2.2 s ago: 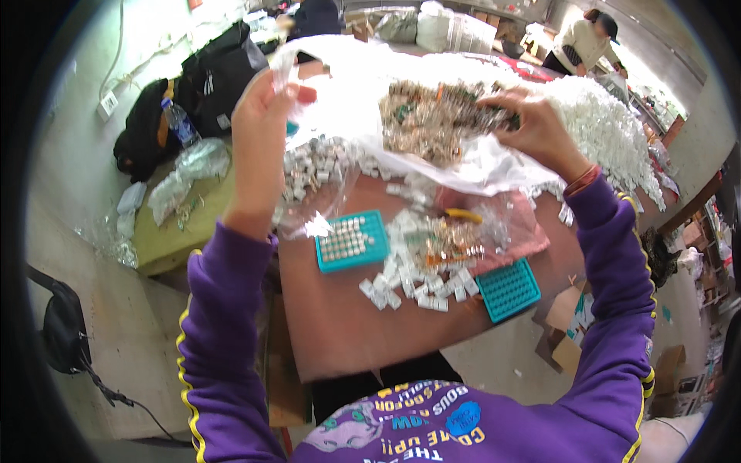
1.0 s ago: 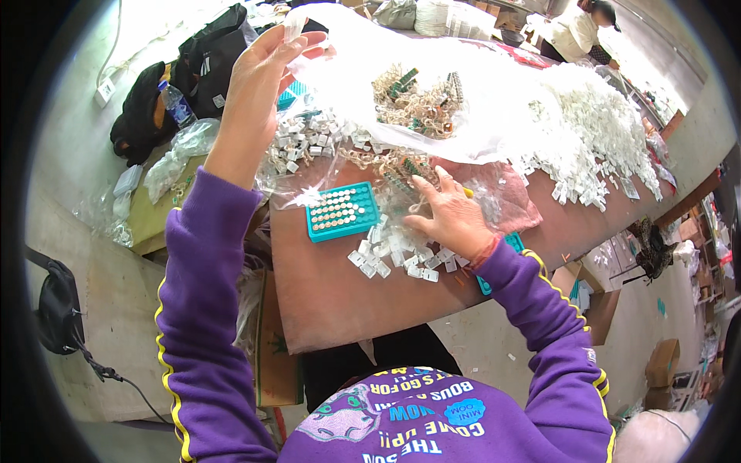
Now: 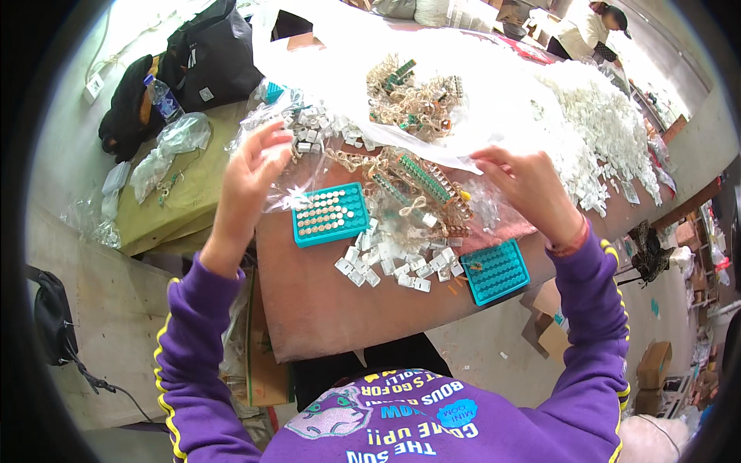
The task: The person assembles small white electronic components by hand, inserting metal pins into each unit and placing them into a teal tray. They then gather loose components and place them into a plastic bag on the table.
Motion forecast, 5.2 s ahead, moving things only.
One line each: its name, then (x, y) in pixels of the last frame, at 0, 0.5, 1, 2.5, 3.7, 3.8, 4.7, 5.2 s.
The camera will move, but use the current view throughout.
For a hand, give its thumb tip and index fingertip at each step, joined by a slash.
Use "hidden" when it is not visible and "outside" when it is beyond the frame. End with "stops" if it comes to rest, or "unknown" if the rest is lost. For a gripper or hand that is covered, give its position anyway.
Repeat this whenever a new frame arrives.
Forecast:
white translucent plastic bag: (376, 81) (376, 81) (366, 93) (375, 88) (432, 144) (429, 146) (383, 65) (394, 94)
tangled pile of copper and green metal strips: (415, 98) (415, 98) (415, 98) (415, 98) hidden hidden (415, 58) (418, 120)
left hand: (285, 146)/(282, 119) (330, 293)/(329, 263) (352, 268)/(361, 256) (350, 263)/(358, 251) (355, 86)/(345, 86) (355, 80)/(345, 84) outside (253, 23)/(268, 6)
right hand: (484, 170)/(478, 159) (419, 136)/(414, 104) (433, 94)/(437, 85) (488, 23)/(484, 18) (477, 83)/(485, 59) (462, 72)/(490, 53) outside/(488, 9) (528, 17)/(505, 29)

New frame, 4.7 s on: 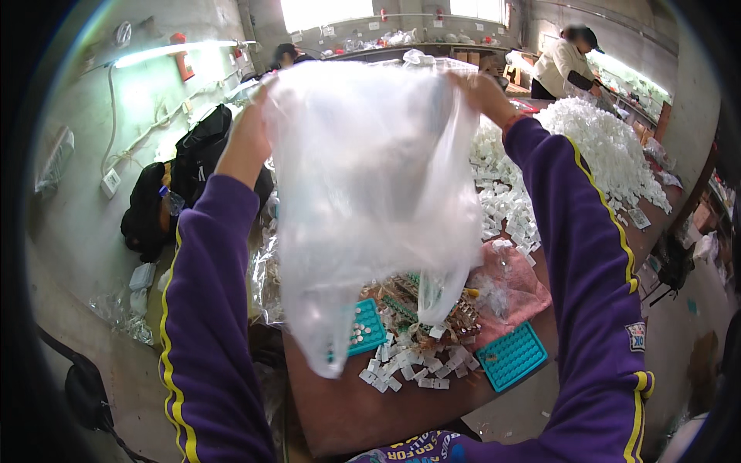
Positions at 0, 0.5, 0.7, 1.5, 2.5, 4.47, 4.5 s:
white translucent plastic bag: (373, 185) (383, 227) (393, 282) (380, 195) (343, 120) (328, 353) (346, 353)
tangled pile of copper and green metal strips: (399, 174) (405, 254) (406, 249) (413, 233) (424, 374) stops
left hand: (262, 83)/(277, 76) (245, 160)/(256, 139) (258, 235)/(262, 208) (249, 121)/(258, 119) (166, 36)/(187, 25) (410, 430)/(351, 356) (439, 418)/(407, 370)
right hand: (444, 74)/(460, 90) (494, 100)/(476, 118) (511, 188)/(504, 215) (452, 90)/(462, 96) outside (425, 345)/(411, 273) (419, 362)/(407, 300)

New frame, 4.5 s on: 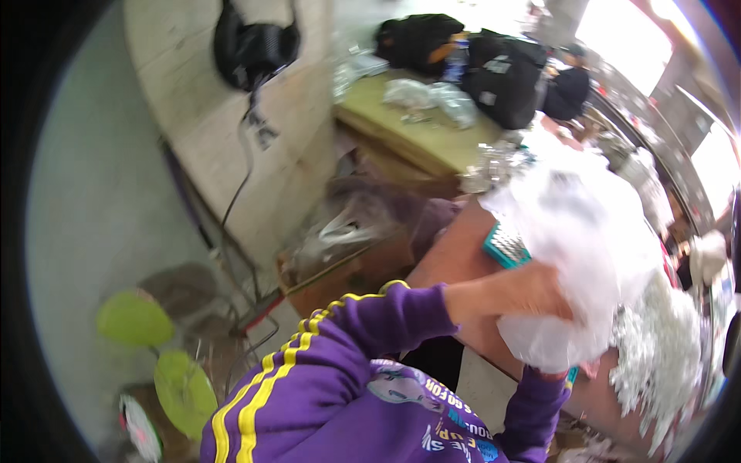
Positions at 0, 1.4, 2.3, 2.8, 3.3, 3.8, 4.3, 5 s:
white translucent plastic bag: (573, 249) (580, 261) (619, 201) (648, 183) (658, 304) (619, 338) (610, 326) (602, 343)
left hand: (575, 331)/(593, 288) (503, 205)/(517, 191) outside outside (600, 238)/(651, 187) (665, 261)/(662, 258) (663, 248)/(668, 243) (652, 312)/(657, 311)
right hand: (605, 288)/(617, 260) (665, 314)/(661, 308) (706, 296)/(697, 269) (729, 284)/(723, 270) unknown

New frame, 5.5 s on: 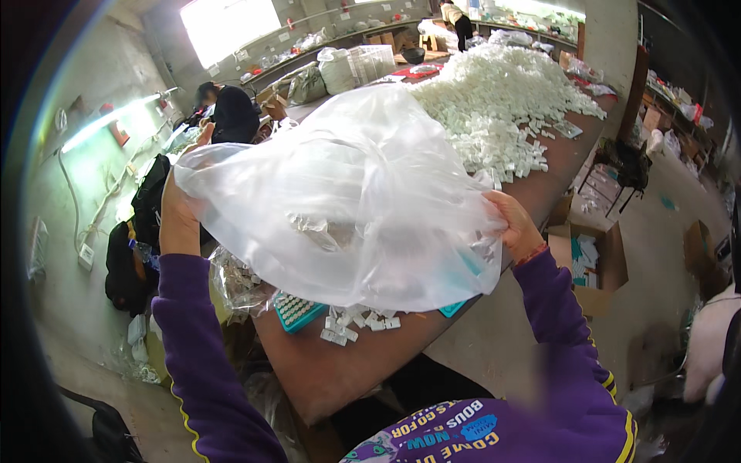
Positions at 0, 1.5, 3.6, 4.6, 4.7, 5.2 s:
white translucent plastic bag: (353, 208) (504, 112) (311, 137) (282, 155) (267, 162) (267, 162)
left hand: (199, 142)/(212, 127) (322, 181)/(253, 155) (280, 122)/(255, 108) (236, 165)/(230, 167) (220, 182)/(216, 177) (242, 358)/(240, 342)
right hand: (480, 196)/(466, 196) outside unknown

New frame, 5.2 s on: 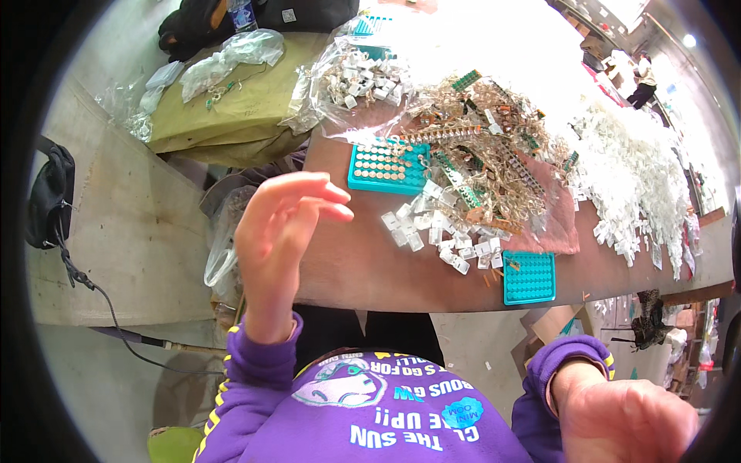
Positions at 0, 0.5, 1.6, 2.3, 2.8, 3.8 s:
left hand: (311, 196)/(322, 169) (338, 221)/(349, 205) (378, 241)/(386, 232) (363, 247)/(368, 241) (357, 245)/(365, 240) (355, 235)/(366, 230)
right hand: (643, 383)/(659, 336) (643, 453)/(666, 422) (443, 290)/(438, 284) (414, 282)/(411, 277) (407, 282)/(406, 276) (414, 278)/(413, 274)

